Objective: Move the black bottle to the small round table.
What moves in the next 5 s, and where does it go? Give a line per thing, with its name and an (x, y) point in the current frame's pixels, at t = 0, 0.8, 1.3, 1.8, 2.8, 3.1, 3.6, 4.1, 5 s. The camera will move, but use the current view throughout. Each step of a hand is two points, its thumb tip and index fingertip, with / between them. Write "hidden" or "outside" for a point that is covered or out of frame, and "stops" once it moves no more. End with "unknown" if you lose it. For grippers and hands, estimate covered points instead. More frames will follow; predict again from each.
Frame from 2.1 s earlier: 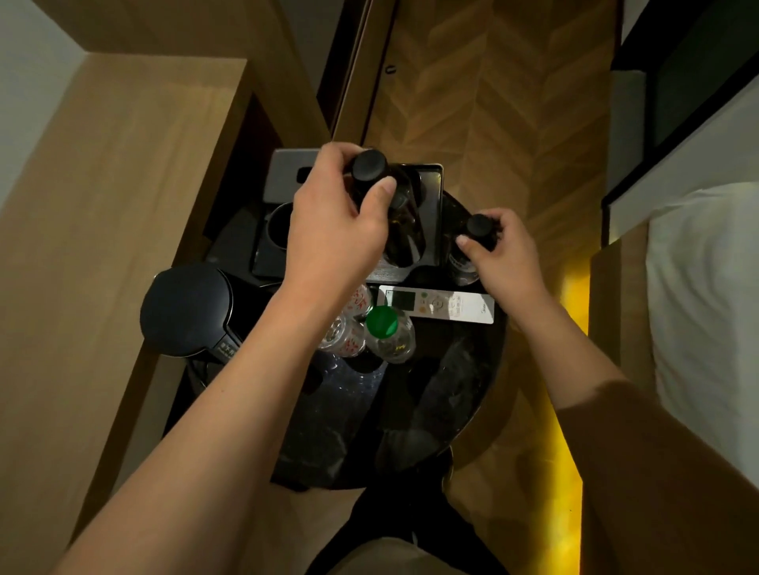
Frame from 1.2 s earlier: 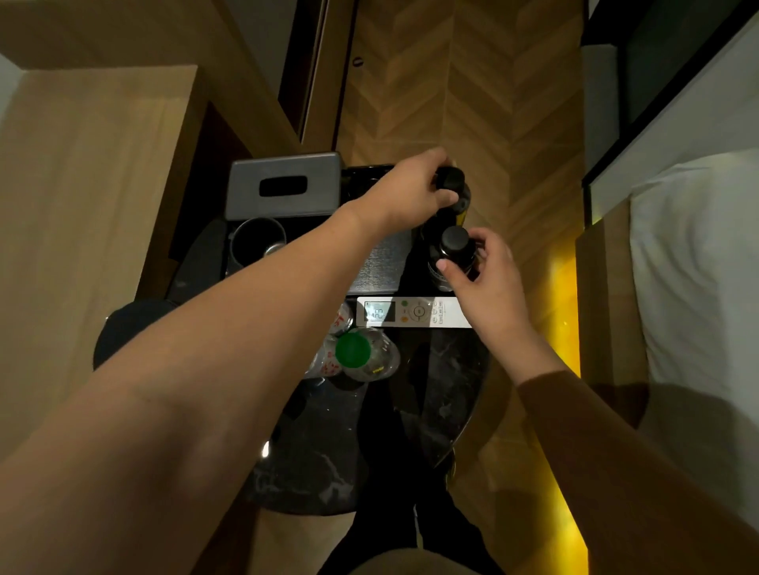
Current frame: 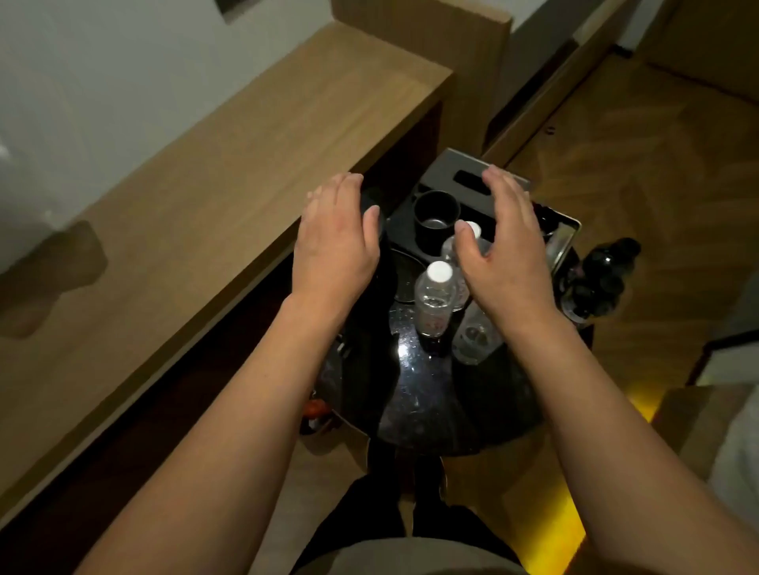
left hand: (373, 208)/(359, 180) outside outside unknown
right hand: (461, 221)/(486, 172) outside outside outside unknown

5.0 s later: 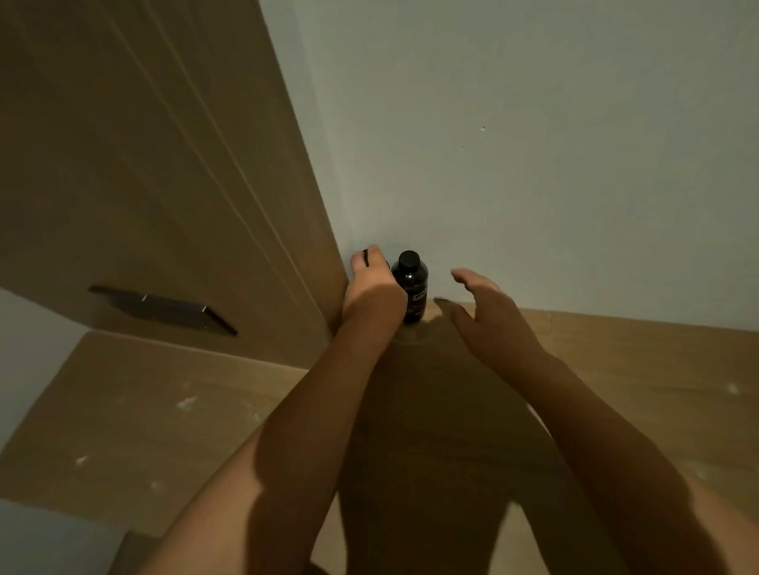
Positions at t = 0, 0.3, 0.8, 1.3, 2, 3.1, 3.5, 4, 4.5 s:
black bottle: (368, 270) (369, 276) (385, 296) (433, 376) outside hidden hidden hidden hidden
black bottle: (410, 288) (410, 287) (426, 302) (568, 368) outside hidden hidden hidden hidden
left hand: (383, 281)/(371, 248) (385, 285)/(373, 258) (389, 292)/(383, 283) (459, 341)/(425, 335) outside unknown
right hand: (454, 303)/(453, 268) (419, 277)/(411, 250) (428, 297)/(432, 278) (586, 356)/(625, 322) unknown

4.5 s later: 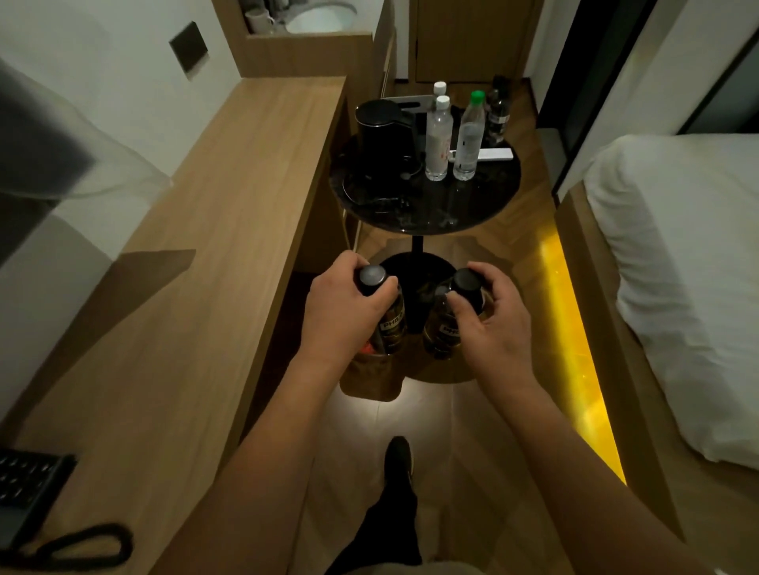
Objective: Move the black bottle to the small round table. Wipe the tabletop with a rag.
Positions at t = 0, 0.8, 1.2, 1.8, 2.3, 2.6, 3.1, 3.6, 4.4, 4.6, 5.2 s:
black bottle: (384, 312) (428, 146) (446, 133) (443, 144) (442, 125) hidden hidden hidden hidden hidden hidden
black bottle: (449, 315) (473, 141) (481, 130) (469, 138) (463, 117) (463, 117) hidden hidden hidden hidden hidden
left hand: (396, 277)/(375, 276) (433, 136)/(420, 135) (453, 126)/(441, 126) (448, 140)/(437, 138) (432, 118)/(423, 110) (376, 115)/(366, 106) (286, 183)/(266, 181) (160, 388)/(128, 405) outside outside outside
right hand: (450, 295)/(465, 261) (469, 143)/(482, 119) (473, 132)/(484, 113) (464, 143)/(473, 124) (451, 123)/(458, 104) (407, 114)/(408, 90) (317, 167)/(301, 142) (200, 333)/(154, 316) outside outside outside

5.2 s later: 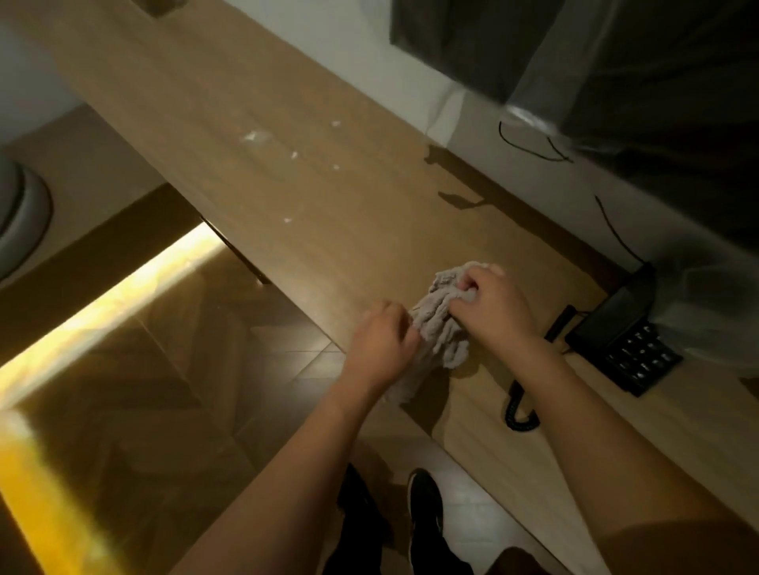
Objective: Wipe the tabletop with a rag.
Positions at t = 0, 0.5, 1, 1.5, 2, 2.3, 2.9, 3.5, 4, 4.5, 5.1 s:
light gray rag: (440, 322) (265, 294) (162, 165) (68, 80) outside outside outside outside (29, 7) outside outside
left hand: (413, 323)/(406, 331) (219, 284)/(228, 274) (79, 134)/(67, 120) outside outside outside outside outside outside outside outside
right hand: (451, 299)/(457, 292) (262, 245)/(265, 234) (168, 137)/(171, 119) (51, 47)/(43, 10) outside outside outside outside (52, 1)/outside outside (64, 4)/outside

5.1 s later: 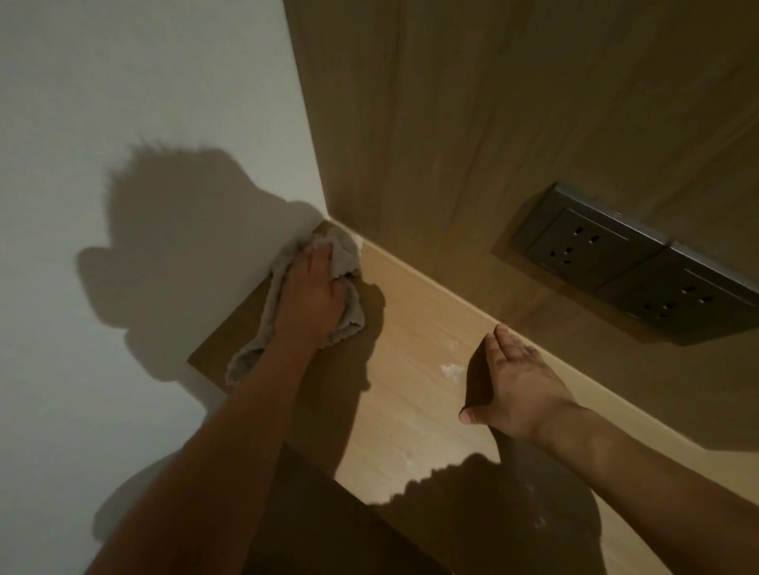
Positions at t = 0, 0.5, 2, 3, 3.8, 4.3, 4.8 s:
light gray rag: (311, 296) (334, 327) (392, 341) (494, 397) (413, 411) (521, 422) (659, 502)
left hand: (330, 283)/(322, 255) (363, 326)/(361, 303) (413, 338)/(414, 303) (502, 401)/(509, 365) (431, 411)/(414, 362) (532, 430)/(512, 379) (684, 522)/(682, 491)
right hand: (456, 408)/(488, 322) (457, 408)/(488, 322) (628, 573)/(656, 446) (627, 570)/(661, 446) (660, 559)/(689, 468) (752, 554)/(753, 510) outside

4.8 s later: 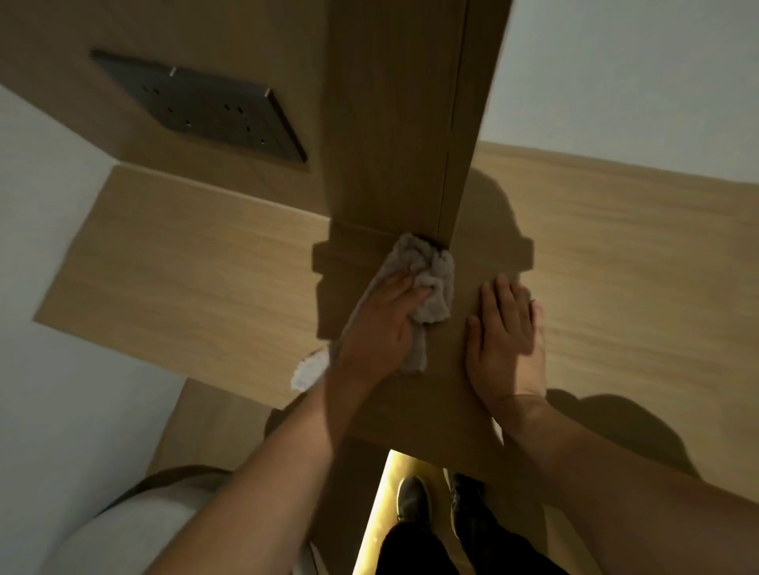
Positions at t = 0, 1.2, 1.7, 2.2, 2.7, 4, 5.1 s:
light gray rag: (397, 302) (384, 390) (341, 301) (346, 329) (449, 359) (582, 384) (572, 205)
left hand: (409, 310)/(423, 289) (407, 391)/(393, 350) (358, 292)/(355, 258) (344, 337)/(348, 301) (425, 358)/(437, 327) (589, 409)/(610, 369) (587, 217)/(593, 185)
right hand: (478, 316)/(491, 287) (504, 320)/(511, 285) (575, 345)/(586, 315) (576, 344)/(588, 315) (594, 339)/(598, 309) (653, 323)/(658, 293) (660, 320)/(656, 292)

